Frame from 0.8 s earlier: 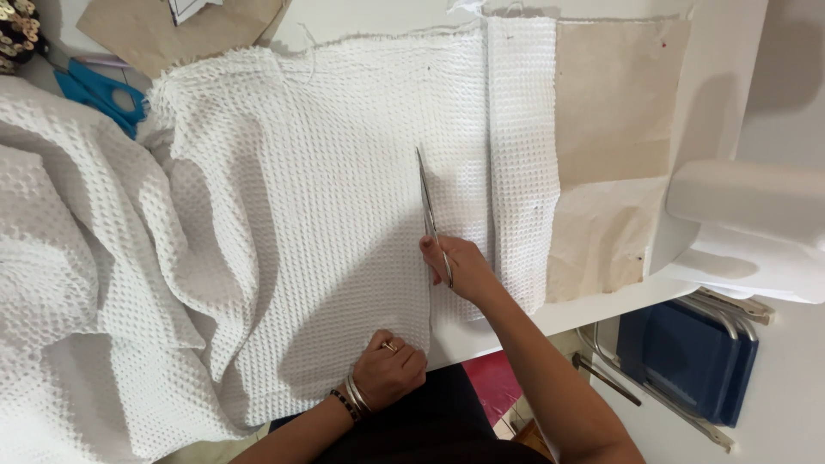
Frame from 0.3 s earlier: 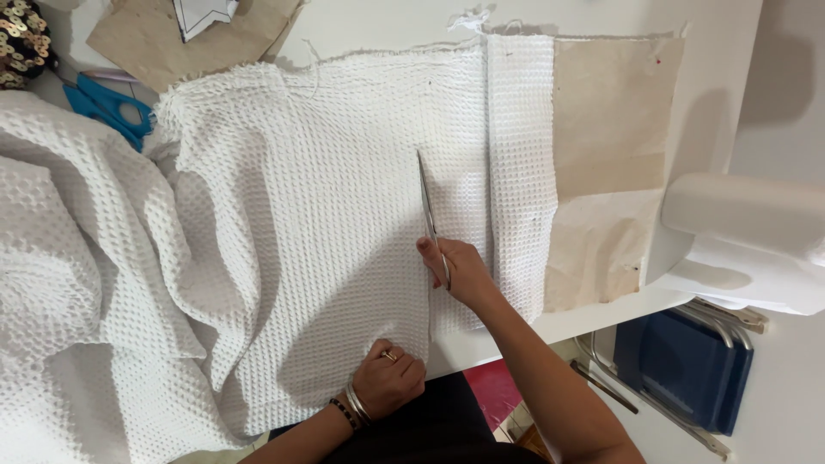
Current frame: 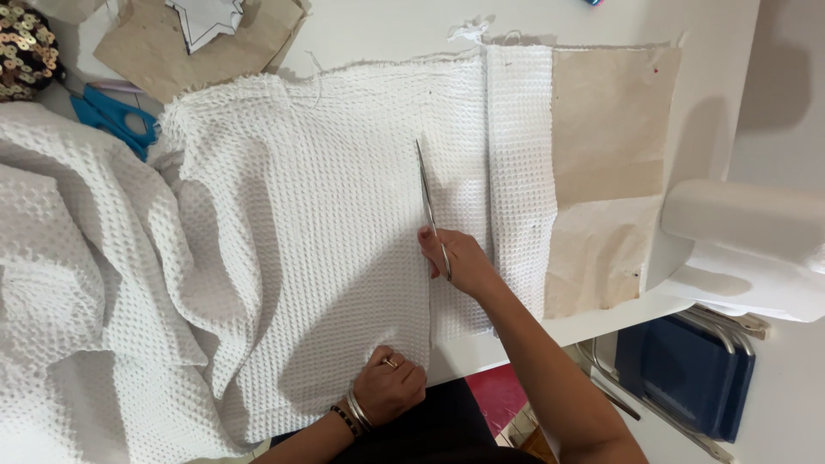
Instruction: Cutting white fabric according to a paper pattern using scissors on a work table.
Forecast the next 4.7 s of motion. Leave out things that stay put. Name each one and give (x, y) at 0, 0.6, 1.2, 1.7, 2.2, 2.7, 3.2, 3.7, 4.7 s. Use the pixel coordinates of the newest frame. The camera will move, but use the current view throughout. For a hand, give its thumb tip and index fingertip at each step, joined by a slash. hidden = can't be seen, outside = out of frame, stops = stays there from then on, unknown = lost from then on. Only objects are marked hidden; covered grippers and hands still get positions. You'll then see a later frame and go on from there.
silver metal scissors: (431, 214) (429, 200) (427, 183) (426, 171) (427, 165) (424, 166) (419, 148) (413, 126) (408, 99)
right hand: (421, 226)/(437, 268) (421, 212)/(436, 256) (418, 194)/(438, 243) (418, 183)/(437, 231) (420, 176)/(440, 224) (412, 176)/(435, 226) (409, 157)/(433, 209) (404, 137)/(430, 188) (397, 112)/(425, 162)

